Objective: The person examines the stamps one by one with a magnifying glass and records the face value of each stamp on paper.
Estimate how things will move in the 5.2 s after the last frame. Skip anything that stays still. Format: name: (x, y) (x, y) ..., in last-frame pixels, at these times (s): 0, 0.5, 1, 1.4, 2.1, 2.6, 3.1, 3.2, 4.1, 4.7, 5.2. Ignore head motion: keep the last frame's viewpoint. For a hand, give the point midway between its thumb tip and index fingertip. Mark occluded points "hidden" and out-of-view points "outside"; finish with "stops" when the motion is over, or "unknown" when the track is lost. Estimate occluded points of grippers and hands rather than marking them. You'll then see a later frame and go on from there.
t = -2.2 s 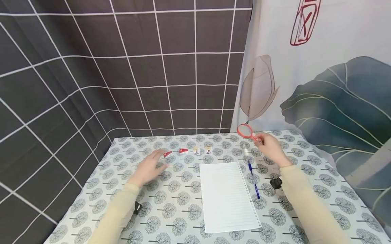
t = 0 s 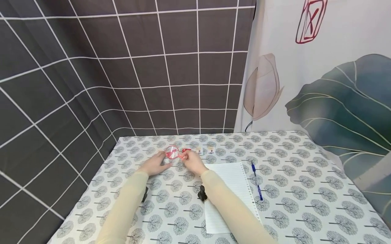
red magnifying glass: (175, 153) (175, 157) (174, 157) (175, 157) (175, 158) (185, 148) (214, 134) (221, 132) (274, 132) (280, 145) (281, 151)
right hand: (183, 160) (182, 163) (182, 162) (181, 162) (182, 163) (193, 154) (222, 141) (230, 140) (285, 141) (292, 154) (292, 162)

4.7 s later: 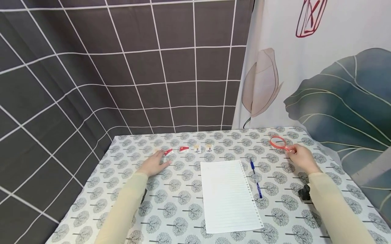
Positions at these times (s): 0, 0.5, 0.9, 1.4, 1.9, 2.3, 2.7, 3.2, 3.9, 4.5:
red magnifying glass: (281, 144) (282, 150) stops
blue ballpoint pen: (256, 178) (256, 178) (256, 178) (256, 178) (256, 178) (256, 178) (256, 178) (256, 178) (257, 179) (244, 173)
right hand: (292, 151) (292, 159) (292, 159) (293, 154) (286, 149) (274, 153) (263, 161) (257, 165) (256, 165) (258, 167)

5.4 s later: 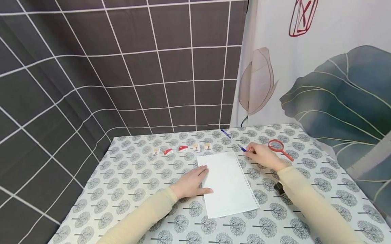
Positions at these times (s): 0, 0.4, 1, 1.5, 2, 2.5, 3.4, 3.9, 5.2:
blue ballpoint pen: (234, 141) (233, 131) (227, 140) (221, 141) (217, 143) stops
white lined paper sheet: (226, 183) (222, 177) stops
right hand: (248, 153) (238, 147) (220, 148) (213, 149) stops

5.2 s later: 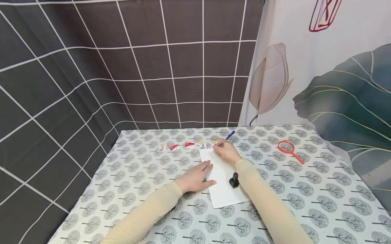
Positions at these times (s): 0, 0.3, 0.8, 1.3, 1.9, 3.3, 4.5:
blue ballpoint pen: (225, 140) (226, 139) (225, 139) (225, 139) (227, 138) (253, 142) (251, 159)
right hand: (218, 148) (218, 149) (218, 149) (218, 148) (219, 147) (250, 141) (254, 150)

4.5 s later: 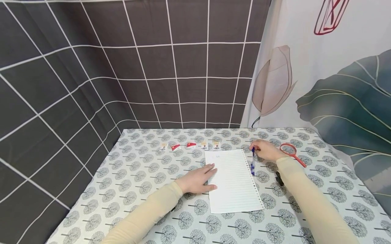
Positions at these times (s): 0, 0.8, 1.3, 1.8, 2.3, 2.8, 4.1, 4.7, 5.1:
red magnifying glass: (292, 152) (292, 152) (292, 152) (292, 152) (292, 152) (292, 152) (293, 154) (285, 151) (268, 143)
right hand: (256, 152) (259, 143) (262, 139) (280, 139) (298, 145) (305, 156) (303, 164) (296, 160) (278, 150)

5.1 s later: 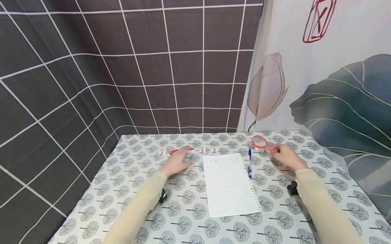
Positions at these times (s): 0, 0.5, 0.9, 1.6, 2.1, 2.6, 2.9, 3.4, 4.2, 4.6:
red magnifying glass: (263, 144) (241, 137) (228, 137) (207, 143) (197, 147) (192, 152) stops
right hand: (274, 153) (252, 145) (238, 145) (218, 150) (208, 154) (203, 159) stops

